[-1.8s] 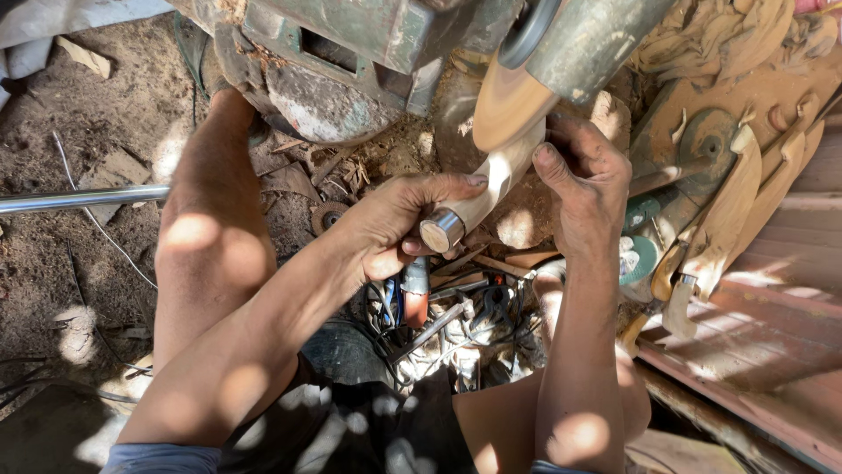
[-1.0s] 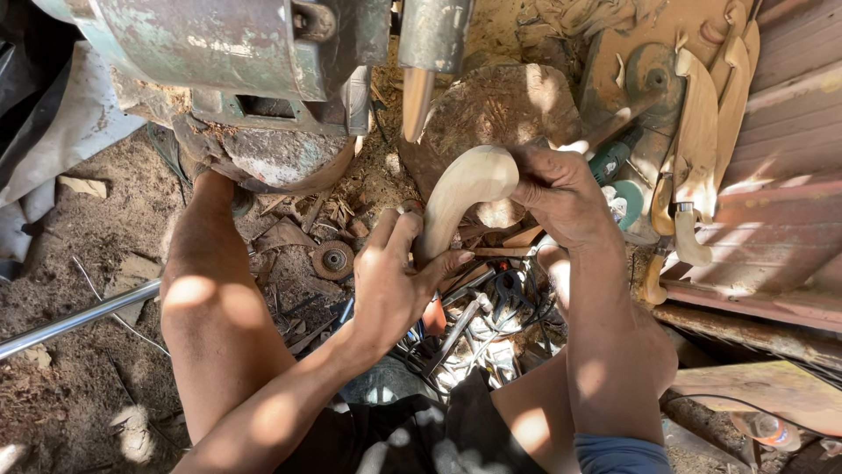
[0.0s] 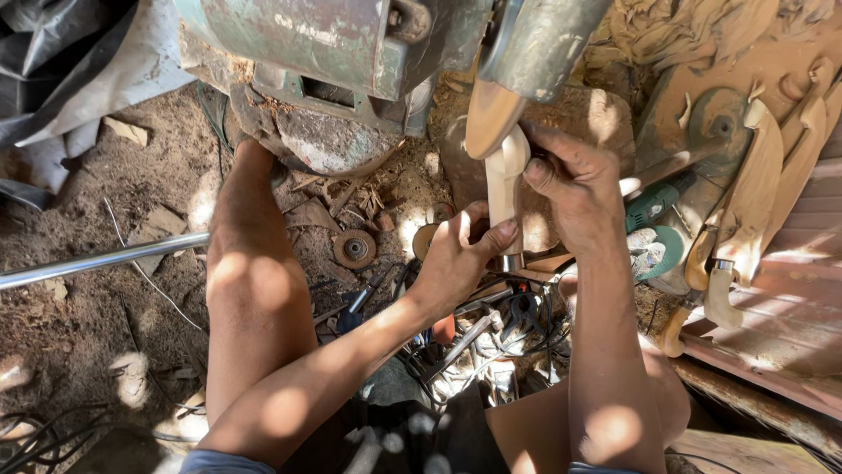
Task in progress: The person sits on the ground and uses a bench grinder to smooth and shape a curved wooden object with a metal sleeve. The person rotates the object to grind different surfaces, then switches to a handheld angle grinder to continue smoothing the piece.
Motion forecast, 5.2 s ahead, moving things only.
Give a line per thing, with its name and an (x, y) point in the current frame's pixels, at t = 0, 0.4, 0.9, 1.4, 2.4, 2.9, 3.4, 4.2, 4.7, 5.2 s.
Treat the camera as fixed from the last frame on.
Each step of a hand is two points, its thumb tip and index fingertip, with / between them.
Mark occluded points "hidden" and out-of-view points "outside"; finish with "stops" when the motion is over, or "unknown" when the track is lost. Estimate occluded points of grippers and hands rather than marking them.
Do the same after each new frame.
curved wooden handle with metal sleeve: (504, 195) (503, 200) (499, 204) (510, 199) (506, 176) (510, 193) (497, 198) (500, 203) (513, 199) (508, 175)
left hand: (514, 226)/(510, 214) (508, 217)/(517, 227) (492, 199)/(496, 221) (503, 249)/(478, 217) (518, 206)/(499, 180) (521, 223)/(518, 218) (488, 213)/(494, 216) (498, 251)/(464, 221) (481, 243)/(472, 205) (439, 208)/(464, 156)
right hand: (525, 166)/(525, 132) (522, 157)/(524, 126) (523, 155)/(529, 157) (574, 205)/(577, 162) (554, 162)/(554, 126) (541, 154)/(541, 121) (534, 157)/(541, 136) (561, 197)/(558, 154) (546, 180)/(552, 156) (562, 170)/(551, 136)

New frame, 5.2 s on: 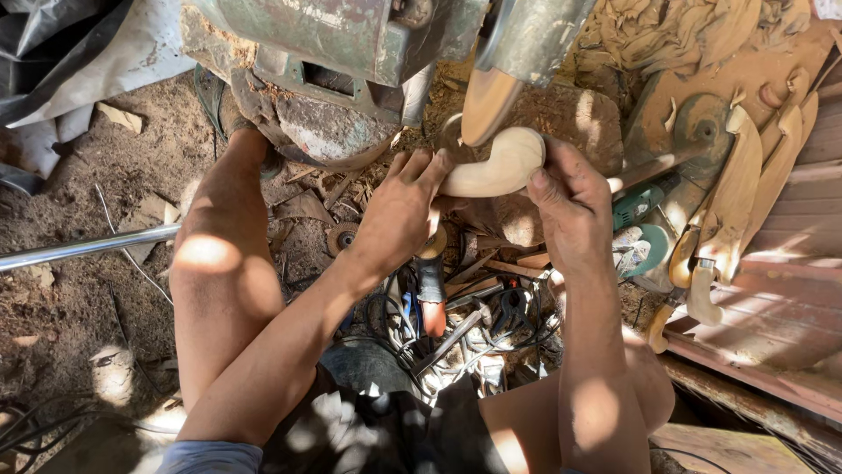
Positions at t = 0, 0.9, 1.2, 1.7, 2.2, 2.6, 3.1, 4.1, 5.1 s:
curved wooden handle with metal sleeve: (487, 175) (479, 169) (482, 171) (489, 175) (500, 178) (500, 193) (516, 188) (502, 194) (497, 153)
left hand: (419, 208)/(444, 156) (449, 194)/(444, 142) (455, 196)/(449, 145) (474, 199)/(476, 171) (514, 226)/(514, 205) (506, 212)/(528, 226) (535, 251)/(527, 228) (513, 265)/(517, 224) (507, 168)/(512, 165)
right hand: (538, 171)/(529, 136) (515, 181)/(519, 141) (513, 179)/(521, 143) (518, 174)/(520, 137) (525, 154)/(518, 127) (522, 150)/(518, 135) (552, 152)/(532, 128) (530, 179)/(525, 125) (522, 100)/(515, 79)

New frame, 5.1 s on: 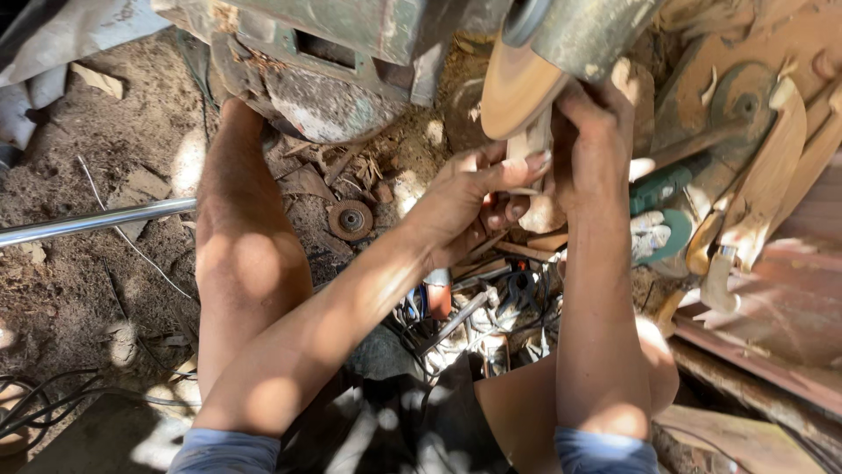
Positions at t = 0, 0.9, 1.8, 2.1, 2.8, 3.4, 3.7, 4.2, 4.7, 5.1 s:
curved wooden handle with metal sleeve: (529, 145) (563, 173) (528, 132) (547, 175) (643, 208) (613, 237) (644, 386) (607, 317) (608, 332) (558, 263)
left hand: (541, 166)/(545, 160) (551, 270)/(544, 214) (530, 180)/(515, 172) (538, 263)/(534, 235) (634, 443)/(625, 376) (542, 446)/(592, 425) (531, 463)/(592, 464) (538, 413)/(598, 409) (537, 411)/(600, 408) (483, 278)/(493, 256)
right hand: (563, 86)/(554, 59) (603, 168)/(606, 100) (562, 90)/(560, 55) (599, 150)/(591, 112) (561, 253)/(540, 249) (549, 268)/(535, 249) (699, 424)/(719, 333) (659, 294)/(647, 232) (658, 318)/(668, 236) (611, 271)/(641, 204)

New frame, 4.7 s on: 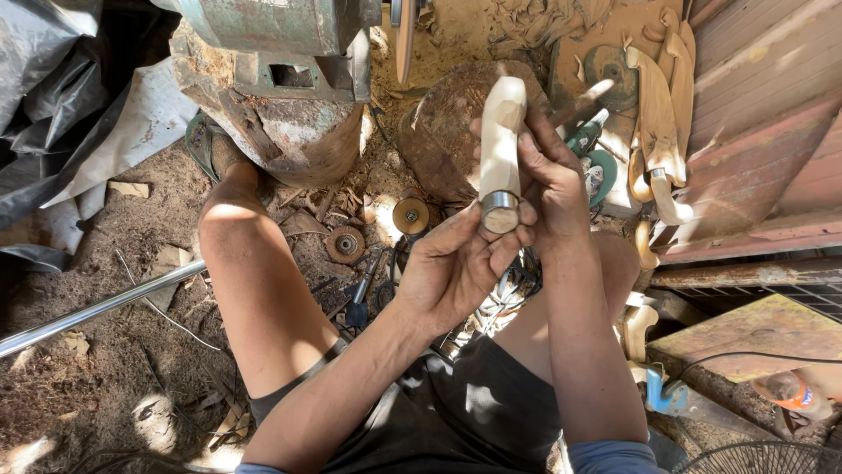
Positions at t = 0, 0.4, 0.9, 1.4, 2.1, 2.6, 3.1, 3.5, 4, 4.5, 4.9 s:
curved wooden handle with metal sleeve: (500, 151) (470, 149) (437, 137) (431, 122) (428, 131) (427, 134) (429, 124) (420, 148) (434, 133) (428, 126) (437, 139)
left hand: (470, 204)/(513, 194) (423, 170)/(431, 168) (399, 151)/(415, 153) (400, 136)/(420, 136) (395, 143)/(414, 144) (391, 139)/(390, 141) (396, 132)/(403, 136) (385, 152)/(388, 153) (388, 144)/(403, 147) (385, 141)/(407, 141) (383, 152)/(400, 148)
right hand: (530, 137)/(516, 95) (501, 136)/(504, 97) (465, 125)/(462, 97) (448, 105)/(452, 74) (433, 123)/(453, 91) (452, 134)/(460, 97) (445, 114)/(459, 81) (442, 151)/(451, 111) (458, 126)/(466, 96) (442, 111)/(457, 86) (467, 135)/(474, 103)

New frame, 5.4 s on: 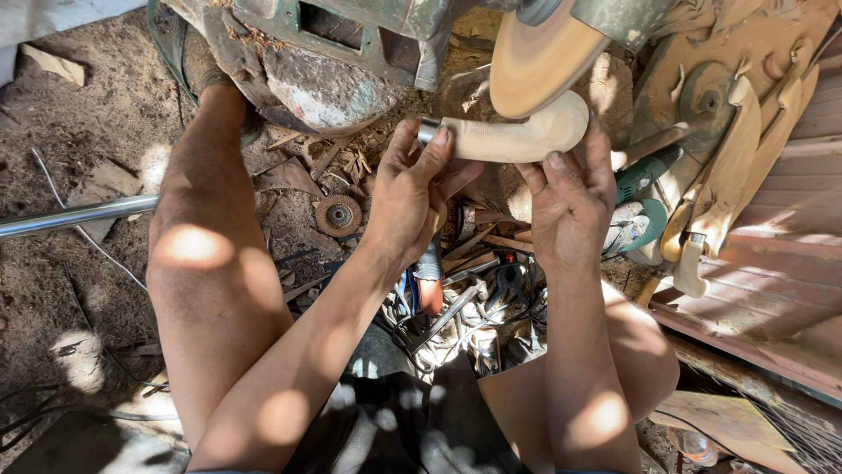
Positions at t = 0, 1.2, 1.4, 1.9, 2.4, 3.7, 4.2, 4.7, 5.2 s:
curved wooden handle with metal sleeve: (509, 140) (502, 134) (494, 131) (491, 160) (515, 160) (477, 163) (497, 154) (469, 155) (468, 193)
left hand: (440, 134)/(447, 127) (449, 117)/(445, 112) (439, 112)/(437, 103) (459, 169)/(435, 143) (510, 220)/(488, 175) (467, 222)/(463, 185) (489, 195)/(475, 158) (450, 194)/(441, 151) (389, 185)/(393, 147)
right hand: (553, 159)/(581, 103) (542, 147)/(578, 107) (530, 150)/(570, 115) (523, 181)/(550, 130) (535, 163)/(554, 111) (503, 166)/(513, 117) (530, 159)/(558, 110) (507, 170)/(528, 123) (527, 242)/(526, 176)

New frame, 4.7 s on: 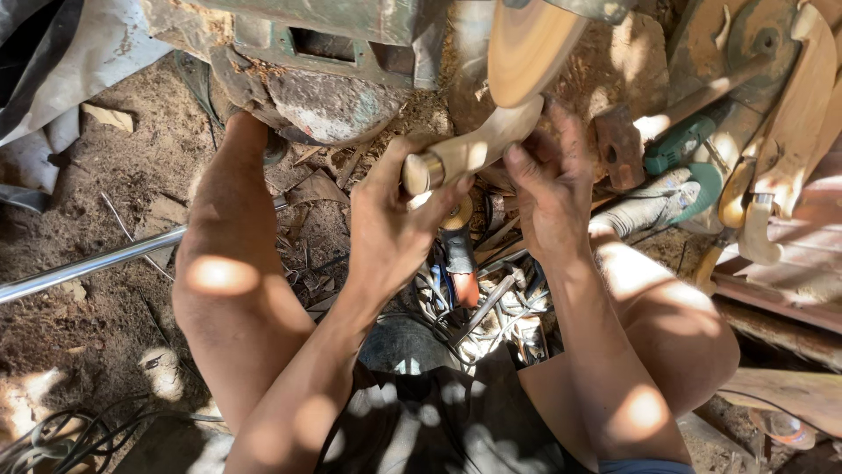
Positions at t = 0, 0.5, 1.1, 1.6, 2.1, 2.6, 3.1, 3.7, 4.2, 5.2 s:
curved wooden handle with metal sleeve: (476, 147) (477, 185) (464, 220) (460, 233) (456, 247) (453, 264) (457, 253) (585, 283) outside (712, 419)
left hand: (460, 189)/(445, 148) (396, 189)/(397, 152) (388, 179)/(404, 160) (402, 176)/(428, 172) (403, 189)/(428, 185) (405, 196)/(434, 175) (408, 189)/(436, 177) (561, 266)/(593, 229) outside outside/(807, 450)
right hand: (518, 156)/(535, 104) (546, 226)/(536, 159) (517, 308)/(499, 226) (493, 323)/(486, 237) (500, 315)/(489, 247) (492, 331)/(479, 260) (498, 314)/(478, 246) (632, 365)/(613, 258) outside (688, 439)/(705, 360)

